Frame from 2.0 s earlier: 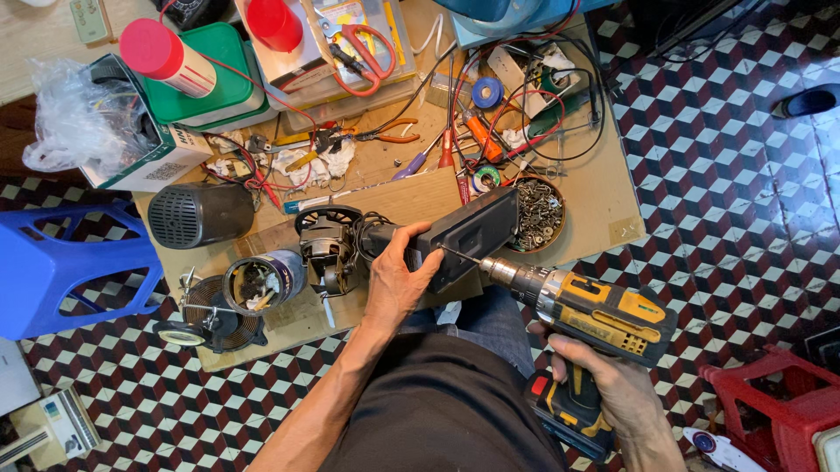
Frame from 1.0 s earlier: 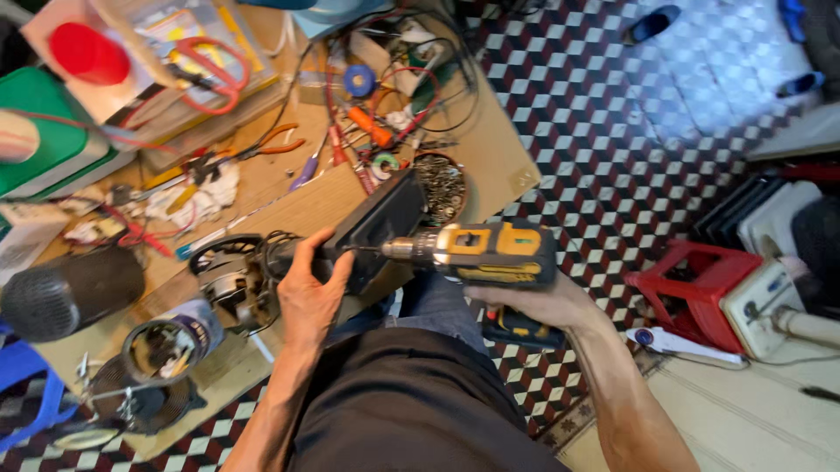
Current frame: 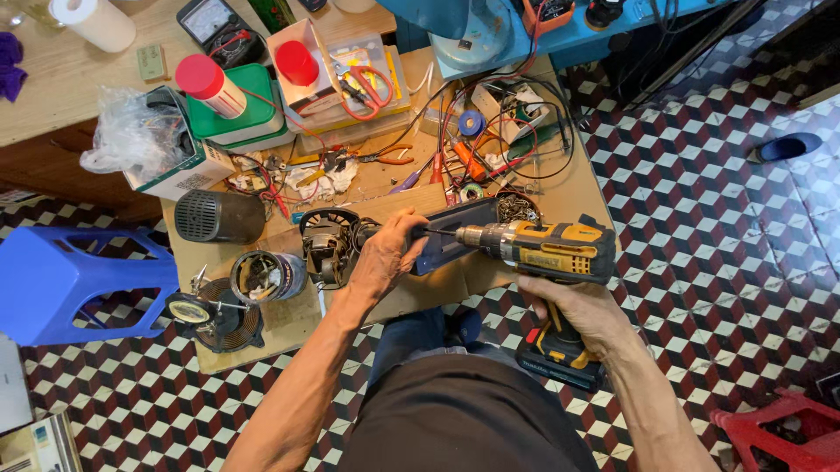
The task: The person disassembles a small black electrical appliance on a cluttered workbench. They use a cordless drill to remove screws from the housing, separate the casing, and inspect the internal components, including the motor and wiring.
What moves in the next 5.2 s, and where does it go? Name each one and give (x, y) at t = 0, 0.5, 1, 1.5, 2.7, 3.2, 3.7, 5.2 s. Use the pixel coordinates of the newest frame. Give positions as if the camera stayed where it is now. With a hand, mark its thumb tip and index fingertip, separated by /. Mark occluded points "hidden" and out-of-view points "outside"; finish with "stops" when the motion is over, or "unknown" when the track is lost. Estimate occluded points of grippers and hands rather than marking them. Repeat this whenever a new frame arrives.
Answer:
yellow and black cordless drill: (554, 257) (570, 288) (623, 358) (572, 348) (563, 335) stops
left hand: (423, 242)/(421, 220) (433, 247)/(430, 235) (443, 280)/(445, 268) (439, 261)/(430, 251) (441, 252)/(427, 241) (440, 252)/(428, 241) (440, 255)/(426, 244) (442, 251)/(426, 237)
right hand: (520, 284)/(523, 293) (537, 305)/(537, 305) (586, 383)/(577, 361) (541, 368)/(542, 370) (533, 355)/(532, 353) stops

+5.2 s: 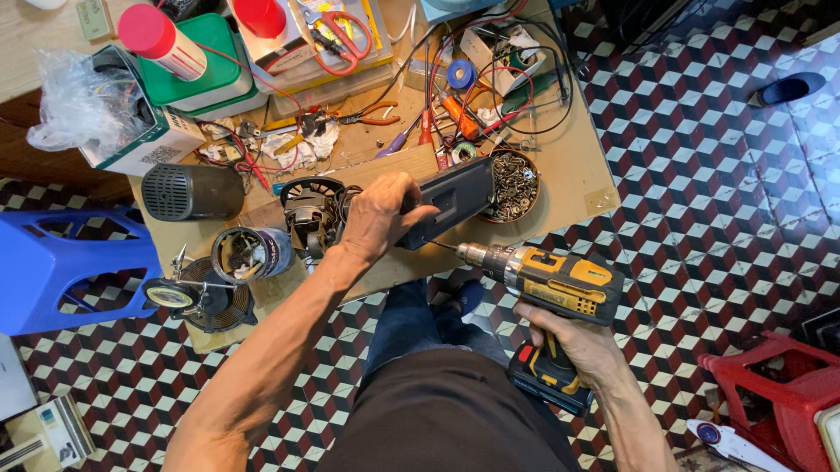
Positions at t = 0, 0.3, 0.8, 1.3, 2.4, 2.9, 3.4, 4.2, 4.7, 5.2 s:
yellow and black cordless drill: (558, 291) (559, 288) (556, 287) (550, 279) (633, 335) (623, 327) (574, 284) (559, 257) (565, 233) (562, 231)
black rectangular base cover: (448, 203) (446, 201) (441, 201) (441, 201) (441, 201) (441, 201) (472, 206) (463, 209) stops
left hand: (430, 213)/(413, 198) (427, 205)/(417, 196) (420, 252)/(414, 226) (413, 239)/(416, 233) (371, 156)/(373, 160) (341, 148)/(350, 146) (437, 263)/(443, 205) (407, 250)/(415, 193) stops
right hand: (523, 314)/(525, 313) (524, 309)/(525, 309) (523, 311)/(521, 304) (519, 304)/(520, 297) (594, 342)/(594, 320) (584, 334)/(585, 314) (545, 284)/(544, 270) (537, 262)/(530, 256) (542, 246)/(537, 248) (539, 246)/(531, 242)

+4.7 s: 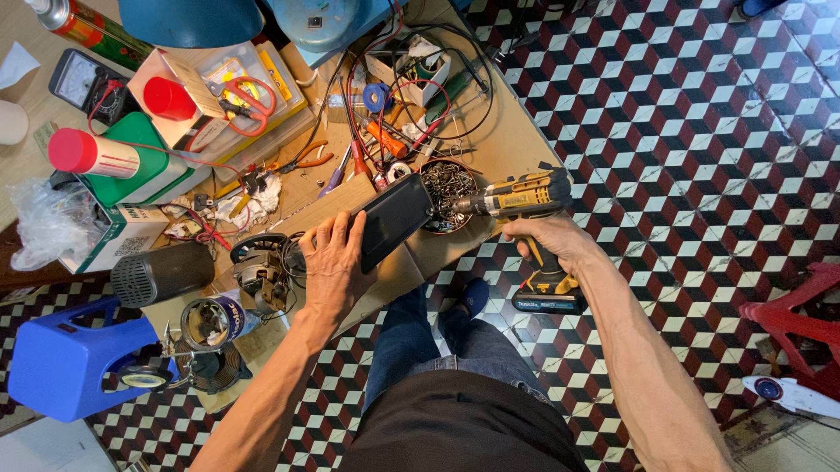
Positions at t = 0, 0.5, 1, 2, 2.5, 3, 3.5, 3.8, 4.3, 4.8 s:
yellow and black cordless drill: (528, 212) (524, 211) (515, 226) (527, 235) (522, 222) (523, 218) (525, 223) (530, 227) (536, 236) (578, 190)
black appliance body with exposed motor: (315, 256) (313, 253) (316, 253) (316, 255) (316, 254) (314, 255) (312, 254) (315, 256) (314, 267) (311, 274)
black rectangular base cover: (391, 222) (390, 220) (393, 221) (393, 222) (393, 223) (393, 223) (391, 221) (370, 235) (373, 243) (377, 242)
left hand: (370, 268)/(360, 212) (369, 265)/(359, 208) (373, 272)/(363, 214) (378, 278)/(364, 218) (376, 275)/(362, 216) (375, 271)/(362, 215) (380, 272)/(360, 213) (431, 238)/(429, 200) (442, 220)/(438, 221) (451, 245)/(454, 238)
right hand: (506, 231)/(505, 234) (503, 232)/(496, 229) (496, 249)/(489, 241) (505, 257)/(500, 254) (501, 246)/(496, 248) (500, 238)/(500, 241) (500, 240)/(500, 239) (504, 244)/(505, 244) (512, 257)/(512, 263) (562, 192)/(557, 187)

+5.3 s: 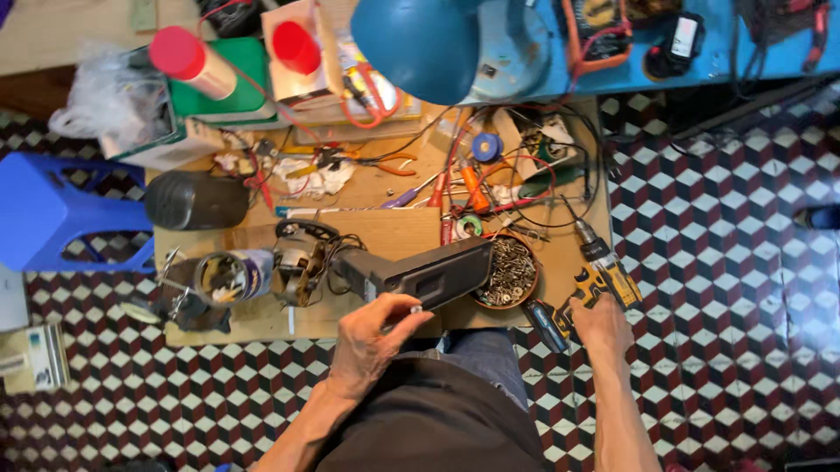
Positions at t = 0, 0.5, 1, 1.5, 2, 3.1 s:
yellow and black cordless drill: (600, 283) (565, 282) stops
black appliance body with exposed motor: (357, 267) (345, 251) (332, 246) (337, 252) (346, 262) (390, 294)
black rectangular base cover: (440, 277) (418, 260) (413, 253) (425, 257) (434, 285) (451, 196)
left hand: (418, 315)/(409, 302) (360, 281)/(358, 279) (354, 272)/(350, 271) (392, 227)/(385, 226) (355, 214)/(352, 210) (358, 272)/(354, 255)
right hand: (569, 290)/(587, 293) (409, 273)/(410, 262) (392, 255)/(400, 260) (402, 264)/(407, 274) (431, 279)/(437, 296) (502, 205)/(493, 204)

